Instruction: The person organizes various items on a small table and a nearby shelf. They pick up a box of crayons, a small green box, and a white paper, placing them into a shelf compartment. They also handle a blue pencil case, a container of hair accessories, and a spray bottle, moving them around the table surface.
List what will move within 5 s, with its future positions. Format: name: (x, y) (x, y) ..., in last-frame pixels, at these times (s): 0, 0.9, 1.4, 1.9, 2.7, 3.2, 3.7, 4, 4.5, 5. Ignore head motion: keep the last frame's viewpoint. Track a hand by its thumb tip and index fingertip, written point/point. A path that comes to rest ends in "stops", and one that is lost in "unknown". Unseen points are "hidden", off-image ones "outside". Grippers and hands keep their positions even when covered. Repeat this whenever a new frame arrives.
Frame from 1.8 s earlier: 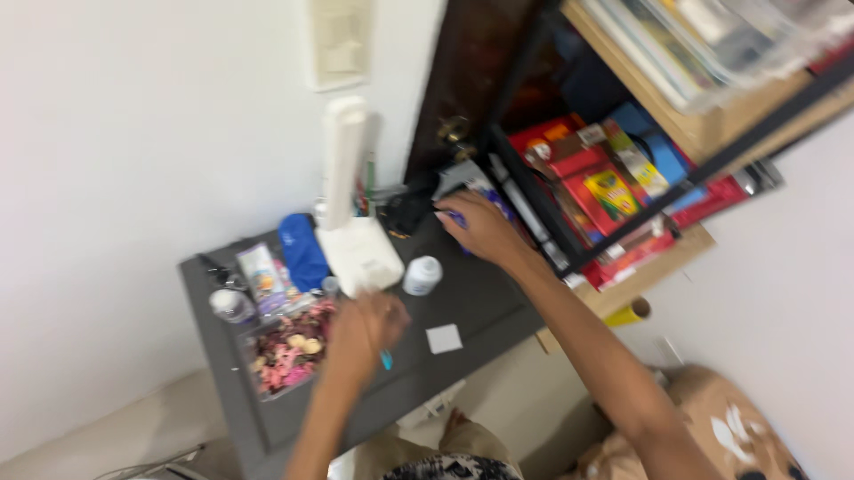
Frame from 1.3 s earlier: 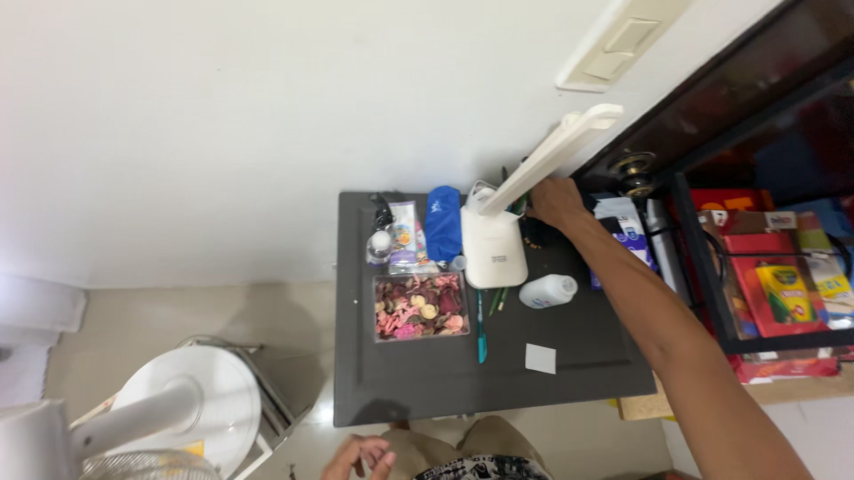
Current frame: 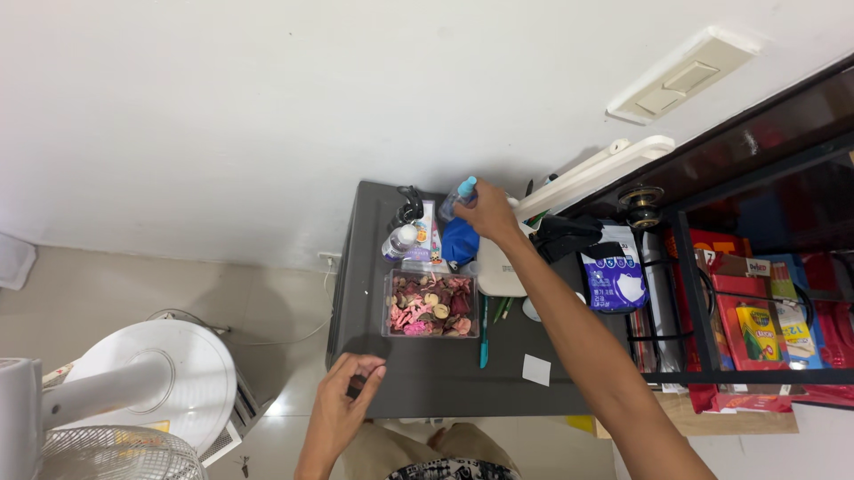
clear spray bottle with blue nozzle: (458, 199) (562, 243) (604, 285) (550, 304) (585, 307) (563, 315) (564, 311) (542, 277) (482, 245) (502, 258)
clear plastic bottle cap: hidden hidden hidden (536, 266) (574, 312) (575, 269) (573, 267) (485, 211) hidden hidden
left hand: (381, 370)/(380, 362) (480, 253)/(477, 250) (479, 267)/(483, 253) (532, 249)/(543, 243) (578, 337)/(594, 290) (576, 277)/(585, 252) (565, 286)/(579, 251) (488, 224)/(484, 186) (456, 206)/(464, 187) (453, 201)/(454, 195)
right hand: (453, 206)/(465, 198) (568, 247)/(565, 222) (603, 281)/(607, 255) (547, 316)/(549, 294) (611, 296)/(594, 276) (570, 320)/(581, 280) (573, 321)/(586, 275) (551, 282)/(558, 254) (480, 243)/(493, 238) (503, 258)/(523, 233)

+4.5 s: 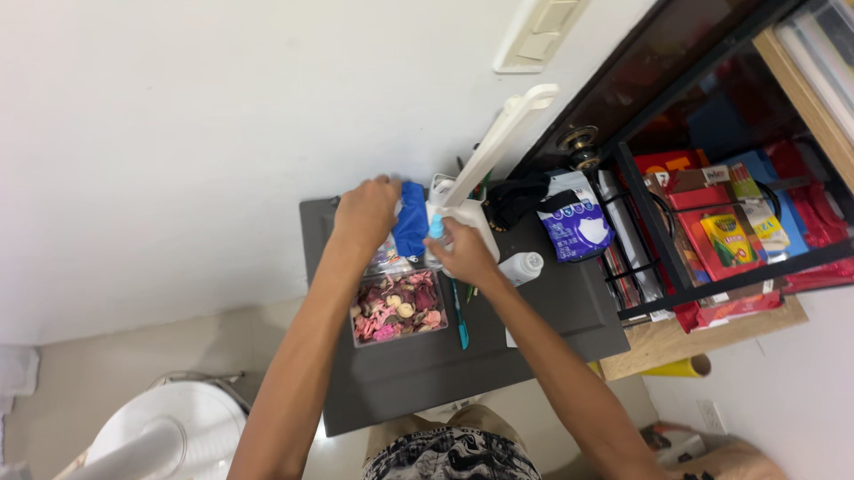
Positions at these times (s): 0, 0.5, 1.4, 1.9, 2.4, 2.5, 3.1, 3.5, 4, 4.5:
clear spray bottle with blue nozzle: (435, 241) (453, 249) (436, 233) (436, 233) hidden hidden hidden hidden hidden hidden
small white paper card: (511, 339) (511, 339) (540, 321) (564, 319) hidden hidden hidden hidden hidden hidden
blue plastic document case: (777, 213) (777, 213) (777, 213) (777, 213) (777, 213) (777, 213) (777, 213) (781, 218) (776, 221) (759, 225)
red plastic case with handle: (819, 227) (819, 227) (819, 227) (819, 227) (819, 227) (819, 227) (819, 227) (826, 220) (793, 235) (801, 245)
left hand: (388, 215)/(390, 194) (401, 206)/(400, 200) (533, 338)/(534, 317) (603, 359)/(613, 345) (847, 345)/outside outside outside (831, 237)/(799, 219) (802, 236)/(808, 201) (809, 231)/(768, 209)
right hand: (424, 243)/(439, 232) (446, 251)/(461, 221) (593, 390)/(588, 381) outside outside/(846, 408) outside outside outside/(852, 235) (832, 260)/(842, 232) outside

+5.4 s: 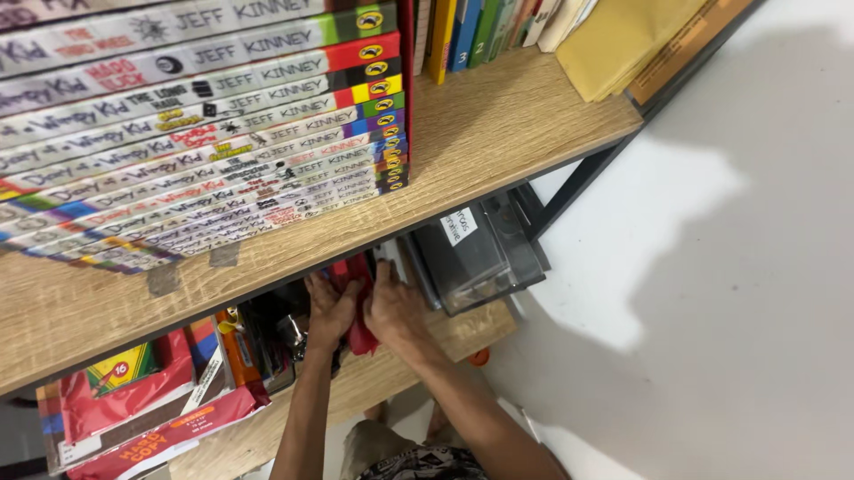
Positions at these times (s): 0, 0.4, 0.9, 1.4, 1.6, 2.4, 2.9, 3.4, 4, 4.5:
blue plastic document case: hidden hidden hidden hidden (325, 287) (345, 298) (362, 284) (352, 284) (393, 282) (415, 288)
red plastic case with handle: (355, 304) (357, 311) (356, 308) (363, 300) (376, 289) (372, 336) (423, 290) (402, 296) (421, 290) (446, 290)
translucent case with black trim: (391, 267) (387, 282) (386, 289) (385, 281) (396, 273) hidden hidden (430, 290) (460, 285) (484, 280)
thin blue-gray folder: (422, 273) (422, 273) (422, 266) (413, 268) (445, 286) (382, 328) (328, 290) (314, 298) stops
left hand: (361, 279)/(310, 263) (378, 274)/(317, 254) (372, 277)/(319, 254) (374, 265)/(314, 250) (386, 264)/(329, 243) (411, 267)/(364, 249) (426, 267)/(382, 245) (420, 268)/(366, 238) (370, 264)/(351, 258) (376, 277)/(366, 271)
right hand: (370, 297)/(384, 265) (371, 334)/(384, 272) (410, 303)/(421, 290) (426, 281)/(424, 291) (479, 339)/(483, 329) (385, 349)/(393, 344) (298, 324)/(320, 313) (374, 240)/(384, 210) (409, 222)/(414, 213) (444, 221)/(451, 203)

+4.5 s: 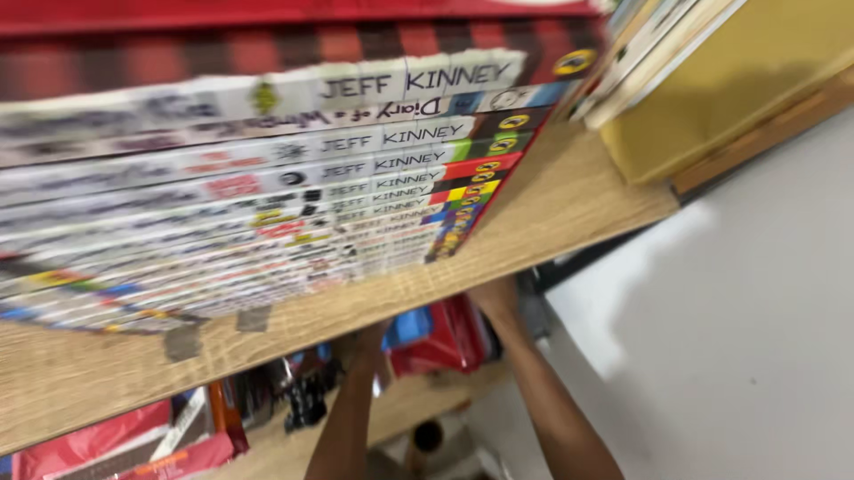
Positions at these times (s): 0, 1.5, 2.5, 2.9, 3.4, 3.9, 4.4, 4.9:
blue plastic document case: (408, 327) (343, 269) stops
red plastic case with handle: (448, 339) (405, 287) stops
translucent case with black trim: (488, 333) (451, 296) stops
black spiral-bound notebooks: (303, 395) (303, 395) (276, 357) (305, 326) (299, 308) (289, 320) stops
left hand: (370, 310)/(358, 301) (344, 343)/(339, 329) outside outside outside outside outside unknown
right hand: (454, 267)/(462, 249) (512, 454)/(507, 441) (274, 377)/(309, 341) (321, 324)/(317, 303) (324, 300)/(316, 283) (329, 373)/(330, 342) (259, 471)/(252, 441) outside

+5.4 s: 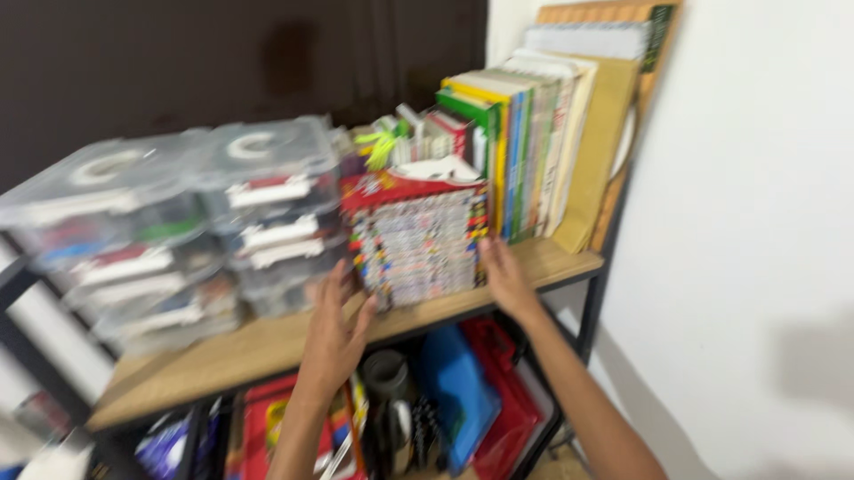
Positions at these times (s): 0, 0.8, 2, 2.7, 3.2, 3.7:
Diary of a Wimpy Kid box set: (422, 240) (425, 234) (311, 354) hidden hidden hidden
left hand: (374, 301)/(343, 260) (380, 306)/(353, 269) outside outside outside outside
right hand: (484, 241)/(483, 231) (496, 246)/(493, 248) outside outside outside outside

